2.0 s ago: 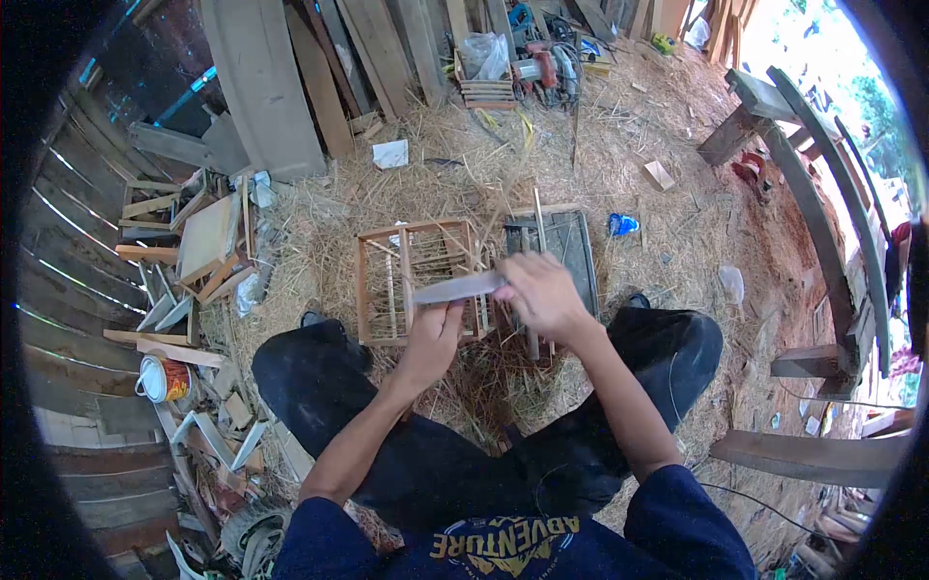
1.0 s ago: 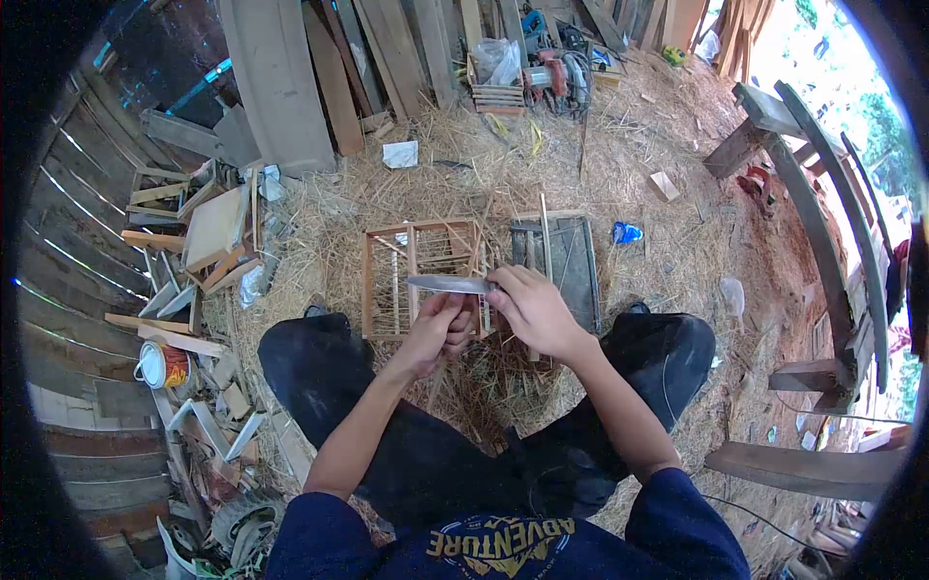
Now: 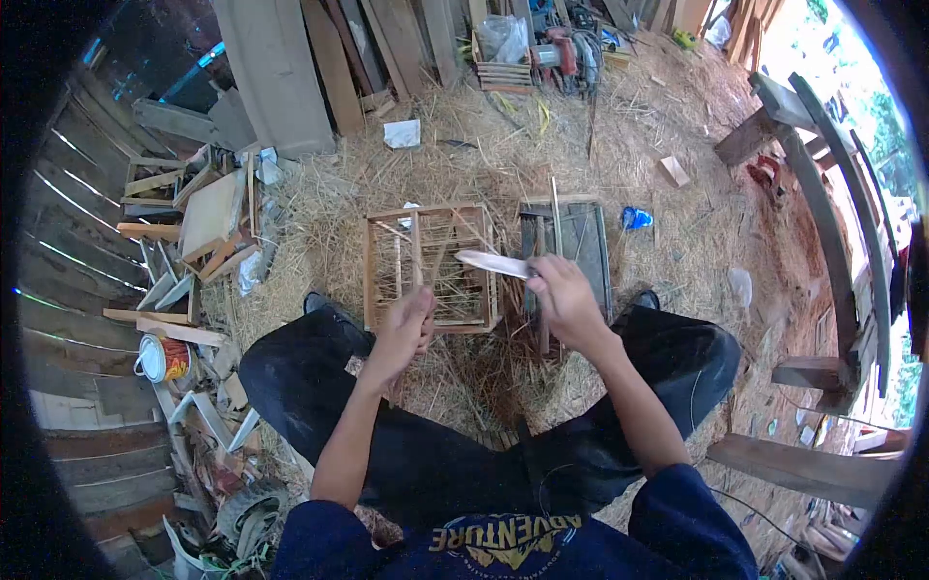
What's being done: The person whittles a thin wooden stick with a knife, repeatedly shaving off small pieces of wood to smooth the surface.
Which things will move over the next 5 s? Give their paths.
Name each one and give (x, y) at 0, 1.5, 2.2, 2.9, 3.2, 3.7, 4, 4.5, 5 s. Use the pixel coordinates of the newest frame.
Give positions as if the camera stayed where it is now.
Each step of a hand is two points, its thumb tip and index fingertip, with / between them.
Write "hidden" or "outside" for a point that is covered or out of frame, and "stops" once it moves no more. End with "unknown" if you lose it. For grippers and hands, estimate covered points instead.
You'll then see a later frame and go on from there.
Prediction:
steel knife with dark handle: (509, 267) (461, 267) (460, 261) (513, 261) (490, 278) (489, 285) (640, 213) (516, 252) (475, 261)
thin wooden stick: (428, 287) (452, 282) (460, 277) (468, 282) (462, 285) (483, 290) (424, 313) (448, 277) (481, 266)
left hand: (426, 289)/(433, 313) (455, 271)/(463, 294) (460, 277)/(464, 279) (474, 281)/(470, 297) (463, 286)/(463, 304) (481, 300)/(481, 327) (413, 332)/(424, 348) (440, 282)/(459, 290) (476, 270)/(484, 279)
right hand: (533, 279)/(534, 268) (485, 279)/(493, 274) (484, 274)/(490, 261) (521, 272)/(542, 256) (505, 295)/(517, 291) (501, 296)/(525, 285) (635, 238)/(643, 249) (533, 267)/(542, 256) (496, 271)/(506, 258)

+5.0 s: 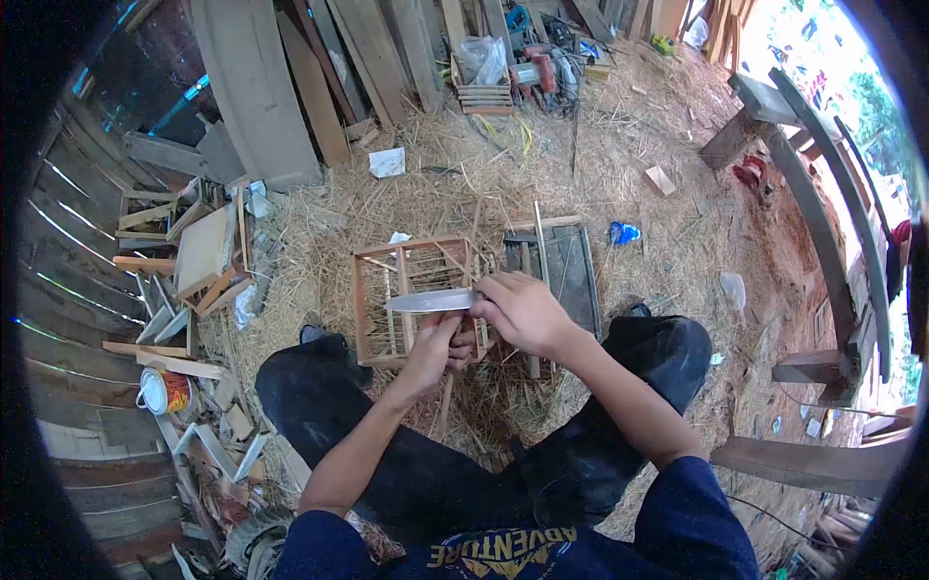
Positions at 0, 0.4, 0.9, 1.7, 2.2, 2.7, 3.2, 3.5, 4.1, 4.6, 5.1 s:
steel knife with dark handle: (456, 299) (454, 310) (461, 307) (501, 276) (464, 308) (502, 282) (445, 329) (451, 328) (472, 301) (463, 307) (557, 197)
thin wooden stick: (463, 302) (460, 321) (458, 322) (429, 315) (463, 323) (438, 327) (443, 332) (446, 329) (429, 295) (451, 322) (390, 293)
left hand: (458, 306)/(467, 314) (456, 310)/(463, 329) (459, 314)/(461, 339) (421, 313)/(438, 331) (461, 319)/(464, 340) (431, 333)/(443, 356) (438, 331)/(449, 334) (441, 336)/(453, 336) (422, 310)/(435, 322) (447, 317)/(458, 326) (380, 310)/(396, 326)
right hand: (476, 308)/(486, 294) (471, 320)/(480, 293) (476, 314)/(495, 289) (523, 293)/(532, 279) (493, 313)/(498, 292) (522, 294)/(534, 284) (471, 338)/(471, 318) (476, 323)/(479, 305) (489, 313)/(488, 301) (482, 316)/(489, 298) (574, 221)/(577, 214)

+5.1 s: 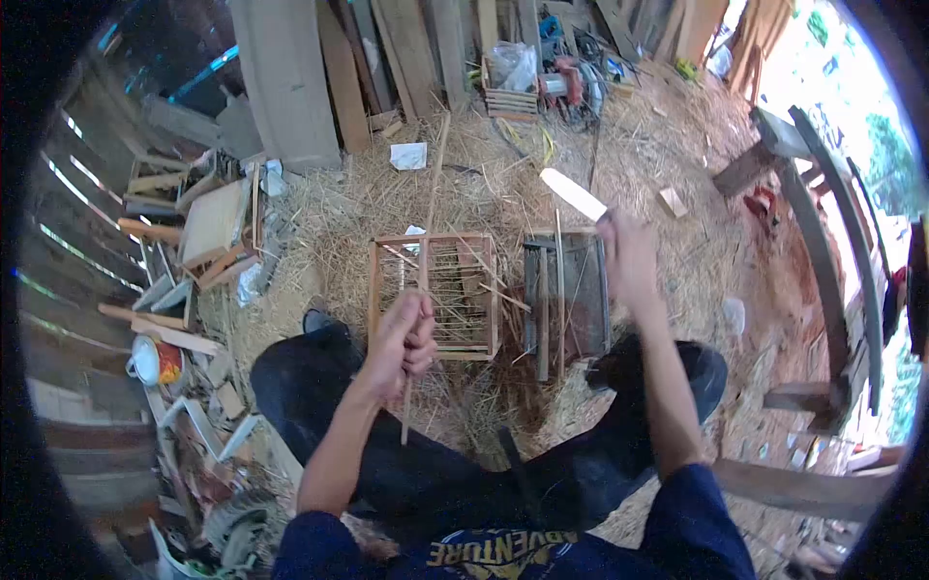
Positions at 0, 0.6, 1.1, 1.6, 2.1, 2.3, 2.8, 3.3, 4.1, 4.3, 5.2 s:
steel knife with dark handle: (588, 206) (457, 308) (545, 262) (475, 316) (484, 310) (502, 292) (568, 264) (489, 304) (616, 200) (541, 289) (605, 229)
thin wooden stick: (422, 280) (463, 298) (485, 310) (470, 322) (475, 321) (479, 306) (454, 284) (487, 318) (443, 311) (453, 304) (497, 370)
left hand: (411, 296)/(425, 314) (455, 306)/(464, 317) (474, 314)/(483, 335) (471, 329)/(472, 321) (475, 323)/(475, 320) (486, 310)/(487, 315) (448, 291)/(463, 298) (483, 307)/(491, 318) (439, 317)/(450, 339) (444, 311)/(461, 320) (484, 377)/(489, 390)
right hand: (602, 230)/(604, 225) (485, 321)/(483, 303) (560, 280)/(565, 279) (496, 330)/(507, 312) (501, 322)/(516, 304) (513, 309)/(531, 289) (584, 280)/(590, 278) (512, 314)/(514, 303) (628, 223)/(629, 232) (563, 303)/(570, 300) (619, 252)/(622, 259)

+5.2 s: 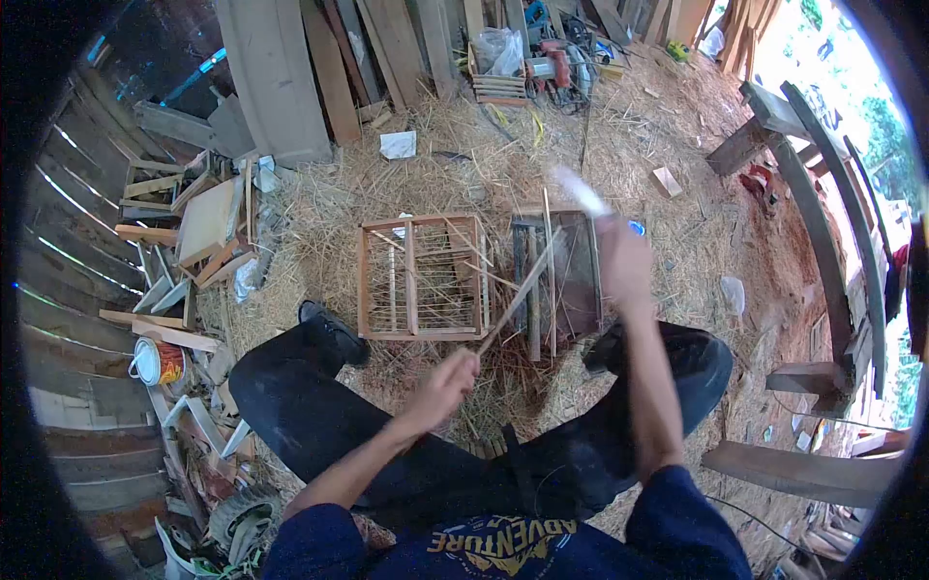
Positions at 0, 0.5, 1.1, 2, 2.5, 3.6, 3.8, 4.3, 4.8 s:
steel knife with dark handle: (589, 202) (465, 306) (481, 293) (460, 317) (580, 214) (592, 186) (603, 202) (457, 306) (469, 311)
thin wooden stick: (482, 348) (456, 315) (459, 310) (448, 326) (433, 306) (477, 344) (446, 300) (460, 309) (465, 317)
left hand: (468, 355)/(475, 369) (451, 314)/(464, 318) (456, 313)/(465, 328) (450, 321)/(457, 337) (430, 317)/(445, 330) (470, 361)/(474, 358) (445, 325)/(453, 303) (458, 321)/(469, 311) (462, 325)/(470, 314)
right hand: (605, 224)/(609, 232) (489, 314)/(493, 300) (495, 300)/(512, 282) (480, 327)/(490, 313) (598, 233)/(602, 240) (597, 226)/(604, 234) (619, 225)/(620, 225) (478, 319)/(490, 308) (487, 322)/(503, 301)

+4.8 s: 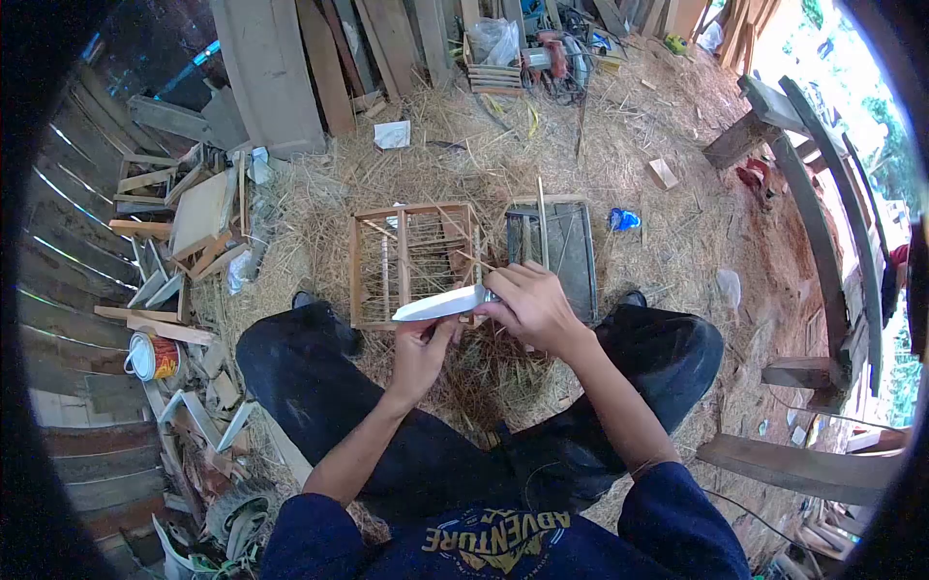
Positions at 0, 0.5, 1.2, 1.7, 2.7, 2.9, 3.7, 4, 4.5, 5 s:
steel knife with dark handle: (462, 300) (595, 183) (431, 294) (461, 300) (437, 309) (451, 312) (452, 295) (426, 295) (433, 315) (587, 203)
thin wooden stick: (457, 306) (471, 309) (438, 298) (450, 309) (441, 309) (447, 313) (439, 307) (438, 299) (436, 324) (440, 320)
left hand: (455, 314)/(462, 303) (460, 334)/(465, 308) (429, 303)/(442, 297) (445, 313)/(453, 323) (436, 310)/(445, 325) (444, 314)/(451, 334) (431, 314)/(436, 290) (428, 307)/(438, 293) (428, 328)/(437, 327) (429, 338)/(443, 324)
right hand: (479, 311)/(496, 290) (603, 199)/(607, 207) (455, 301)/(465, 293) (480, 312)/(488, 290) (458, 318)/(463, 302) (472, 319)/(477, 299) (474, 307)/(480, 292) (447, 306)/(456, 288) (450, 325)/(461, 304) (587, 216)/(593, 224)

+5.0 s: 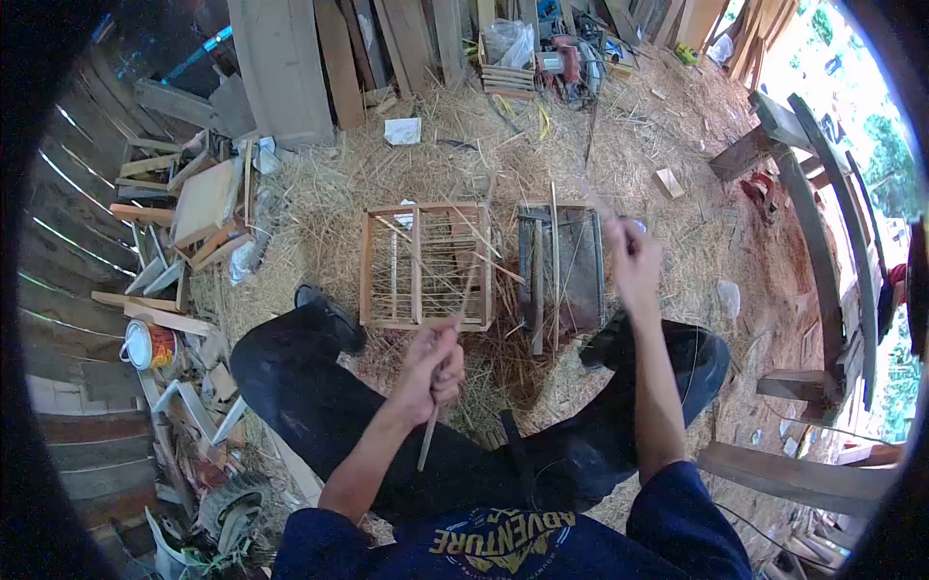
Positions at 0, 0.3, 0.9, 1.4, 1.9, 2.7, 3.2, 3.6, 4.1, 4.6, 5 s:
steel knife with dark handle: (605, 212) (460, 330) (572, 238) (475, 306) (524, 264) (608, 210) (569, 247) (487, 299) (516, 316) (593, 234) (484, 280)
thin wooden stick: (459, 322) (464, 330) (466, 307) (476, 317) (467, 310) (502, 312) (465, 293) (481, 296) (507, 310) (492, 292) (475, 285)
left hand: (448, 339)/(462, 325) (452, 344)/(460, 342) (459, 331)/(466, 300) (473, 322)/(479, 309) (460, 328)/(471, 300) (481, 338)/(498, 312) (463, 317)/(461, 284) (479, 312)/(485, 287) (502, 330)/(505, 302) (485, 310)/(494, 289) (487, 287)/(493, 256)
right hand: (605, 224)/(609, 232) (475, 343)/(487, 324) (582, 255)/(588, 256) (495, 314)/(507, 295) (535, 277)/(541, 270) (616, 234)/(623, 238) (573, 267)/(580, 263) (507, 316)/(516, 299) (529, 331)/(546, 302) (596, 256)/(611, 246) (500, 293)/(508, 261)

